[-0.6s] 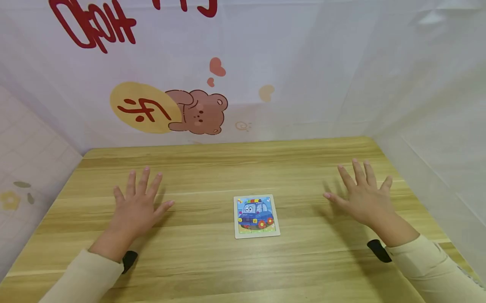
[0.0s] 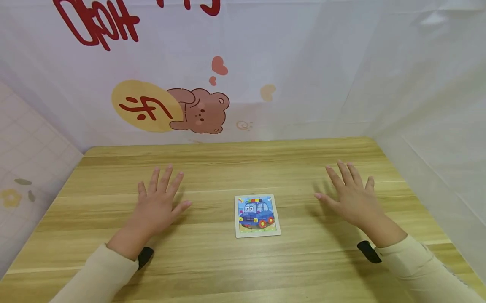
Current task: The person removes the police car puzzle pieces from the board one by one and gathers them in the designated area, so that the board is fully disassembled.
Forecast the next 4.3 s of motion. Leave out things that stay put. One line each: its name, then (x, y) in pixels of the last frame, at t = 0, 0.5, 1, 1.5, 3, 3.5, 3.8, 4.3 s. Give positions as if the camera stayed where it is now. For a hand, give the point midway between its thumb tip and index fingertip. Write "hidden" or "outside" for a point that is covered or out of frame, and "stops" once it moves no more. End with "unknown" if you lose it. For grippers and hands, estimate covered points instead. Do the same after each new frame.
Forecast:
left hand: (184, 188) (210, 196) (234, 210) (250, 234) (260, 269) stops
right hand: (323, 180) (311, 183) (296, 184) (281, 186) (246, 200) (243, 201) stops

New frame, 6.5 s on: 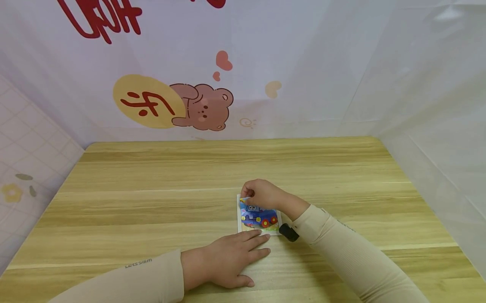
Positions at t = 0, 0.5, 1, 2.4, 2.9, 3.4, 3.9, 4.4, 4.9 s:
blue corner puzzle piece with yellow mark: (245, 202) (244, 202) (245, 202) (266, 191) (281, 188) (288, 193) (292, 196) stops
right hand: (244, 204) (244, 204) (245, 204) (267, 189) (282, 187) (289, 191) (291, 195) stops

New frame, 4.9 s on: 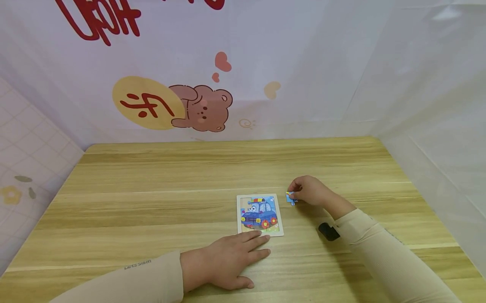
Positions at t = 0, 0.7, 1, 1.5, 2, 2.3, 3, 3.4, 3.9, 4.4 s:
right hand: (290, 196) (290, 197) (287, 191) (274, 192) (263, 196) (259, 200) (255, 203) stops

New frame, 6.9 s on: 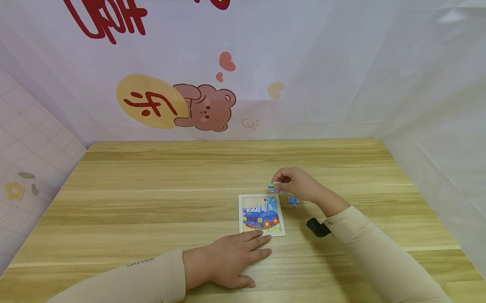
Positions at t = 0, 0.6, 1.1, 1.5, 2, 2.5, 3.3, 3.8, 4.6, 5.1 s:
puzzle piece with police siren lights: (276, 188) (295, 188) (305, 192) (310, 196) (311, 197) (312, 198) (311, 199) (311, 199) hidden hidden
right hand: (275, 188) (294, 185) (304, 189) (308, 194) (308, 197) (308, 197) (308, 197) (308, 196) (285, 193) (274, 200)

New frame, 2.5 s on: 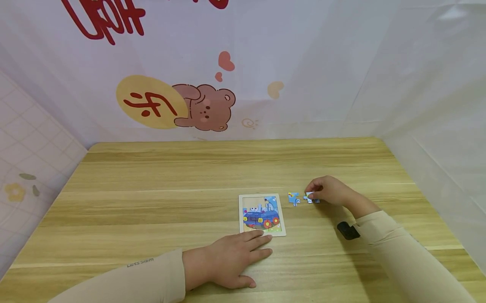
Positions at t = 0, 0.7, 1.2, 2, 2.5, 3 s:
right hand: (308, 197) (309, 197) (309, 196) (286, 193) (274, 200) (269, 204)

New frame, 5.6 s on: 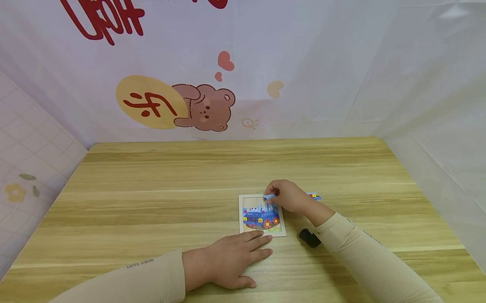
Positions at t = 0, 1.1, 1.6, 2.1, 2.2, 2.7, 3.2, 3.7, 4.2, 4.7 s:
blue corner puzzle piece with white mark: (270, 199) (282, 189) (295, 185) (308, 185) (311, 186) (320, 192) (326, 197) (331, 198) stops
right hand: (268, 201) (280, 187) (294, 183) (307, 183) (309, 184) (319, 191) (324, 195) (329, 196) stops

